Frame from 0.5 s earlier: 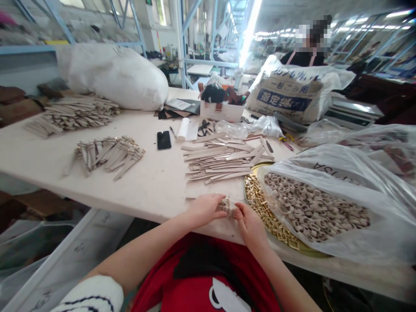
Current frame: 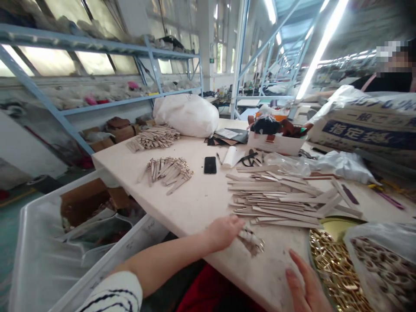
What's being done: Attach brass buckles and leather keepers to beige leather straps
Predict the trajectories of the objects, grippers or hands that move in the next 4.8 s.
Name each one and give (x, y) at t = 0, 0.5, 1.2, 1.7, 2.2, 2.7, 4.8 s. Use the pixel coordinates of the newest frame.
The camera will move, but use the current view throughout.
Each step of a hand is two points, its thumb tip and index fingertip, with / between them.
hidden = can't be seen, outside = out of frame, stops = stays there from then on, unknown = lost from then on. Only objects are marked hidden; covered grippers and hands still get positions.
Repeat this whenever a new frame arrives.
beige leather strap: hidden hidden hidden (282, 232) outside outside (278, 277)
small beige leather keeper: hidden hidden hidden hidden hidden (401, 311) (296, 265)
right hand: (288, 275)/(288, 256) (282, 279)/(282, 265) (287, 274)/(280, 262) (381, 309)/(367, 289) outside outside outside

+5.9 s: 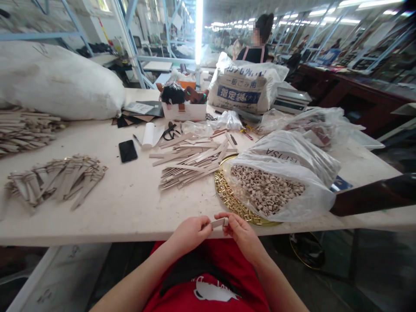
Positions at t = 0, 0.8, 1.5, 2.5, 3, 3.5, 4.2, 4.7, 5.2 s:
beige leather strap: (213, 225) (205, 220) (194, 232) hidden hidden (216, 215) (214, 218) (212, 221) (210, 224)
small beige leather keeper: (225, 223) (213, 216) (205, 213) hidden hidden hidden hidden hidden hidden
brass buckle: hidden hidden (231, 198) hidden hidden hidden (213, 223) (211, 223) (209, 226)
left hand: (210, 227)/(209, 235) (207, 221)/(211, 212) (207, 218)/(212, 211) unknown
right hand: (228, 218)/(220, 217) (213, 216)/(212, 216) (231, 200)/(231, 200) unknown

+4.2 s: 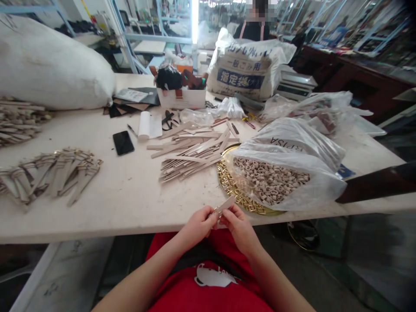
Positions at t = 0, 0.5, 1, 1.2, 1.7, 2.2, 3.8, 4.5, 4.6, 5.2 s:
beige leather strap: (219, 211) (216, 213) (215, 217) (215, 218) (218, 220) (220, 220) (223, 208) (213, 217) (213, 217) (207, 224)
brass buckle: (218, 216) (215, 216) (214, 219) (214, 221) (215, 220) (215, 221) (230, 205) (214, 214) (214, 215) (223, 217)
left hand: (219, 214)/(216, 222) (219, 218)/(215, 226) (218, 219)/(214, 226) (216, 219)/(213, 228) (216, 222)/(213, 233) (217, 222)/(214, 235) (224, 208)/(221, 215) (214, 217)/(214, 209) (214, 216)/(214, 210) (214, 227)/(217, 221)
right hand: (224, 211)/(221, 211) (218, 219)/(217, 214) (217, 222)/(217, 217) (216, 221)/(217, 217) (219, 221)/(219, 220) (219, 222)/(219, 221) (232, 205)/(232, 204) (225, 209)/(221, 214) (223, 210)/(221, 214) (220, 213)/(225, 216)

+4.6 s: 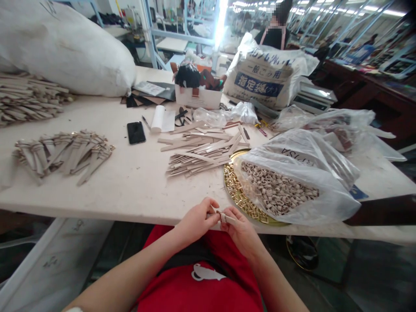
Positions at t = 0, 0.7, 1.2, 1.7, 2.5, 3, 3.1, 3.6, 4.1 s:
beige leather strap: (221, 215) (213, 221) (213, 223) (209, 234) (194, 199) (190, 200) stops
small beige leather keeper: hidden hidden hidden (216, 231) (205, 199) stops
brass buckle: (220, 214) (228, 217) (229, 223) (227, 227) (212, 201) stops
beige leather strap: hidden hidden hidden hidden hidden (199, 158) (199, 166) (199, 199) (210, 209)
small beige leather keeper: hidden hidden hidden hidden hidden hidden hidden (267, 191) (237, 201)
left hand: (218, 216)/(218, 209) (217, 226)/(220, 221) (218, 229)/(223, 227) (220, 228)/(218, 231) (204, 187)/(203, 183) (201, 164)/(201, 165) (207, 173)/(206, 175) (204, 196)/(208, 195) (209, 214)/(214, 207)
right hand: (229, 211)/(225, 214) (224, 213)/(229, 218) (220, 220)/(221, 222) (221, 225)/(220, 229) (222, 207)/(224, 195) (264, 194)/(261, 189) (276, 190)/(273, 186) (269, 190)/(270, 193) (242, 203)/(240, 197)

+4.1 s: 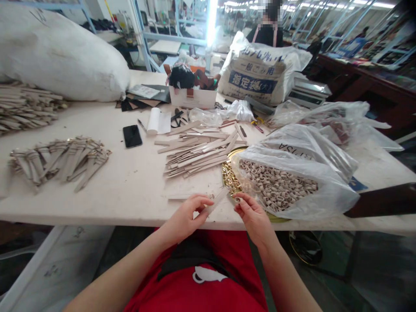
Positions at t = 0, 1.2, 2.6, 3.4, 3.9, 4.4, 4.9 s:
beige leather strap: (208, 209) (212, 225) (200, 231) (208, 215) (218, 213) stops
small beige leather keeper: (235, 198) (219, 225) (211, 212) (214, 202) hidden hidden hidden
brass buckle: hidden hidden (239, 190) (229, 205) (228, 206) (231, 208) (217, 213)
left hand: (207, 213)/(213, 206) (211, 223)/(206, 234) (214, 211)/(214, 216) (223, 203)/(220, 206) (221, 211)/(220, 221) (217, 217)/(217, 225) (218, 219)/(218, 225)
right hand: (240, 201)/(238, 195) (219, 222)/(218, 218) (240, 192)/(241, 196) (232, 205)/(233, 209) (233, 204)/(233, 209) (234, 206)/(235, 210) (220, 215)/(220, 215)

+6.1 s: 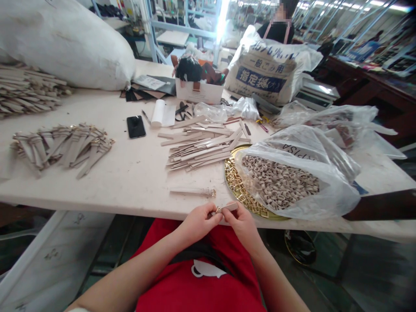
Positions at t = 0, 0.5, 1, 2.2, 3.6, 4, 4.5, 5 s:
left hand: (222, 215)/(216, 221) (221, 214)/(214, 221) (227, 216)/(217, 223) (226, 218)/(214, 224) (222, 211)/(223, 214) (223, 212)/(221, 220) (220, 213)/(222, 205) (221, 216)/(216, 212)
right hand: (223, 210)/(226, 214) (222, 211)/(225, 214) (227, 211)/(229, 216) (222, 217)/(226, 220) (237, 200)/(233, 211) (226, 206)/(227, 213) (231, 206)/(226, 214) (224, 213)/(223, 217)

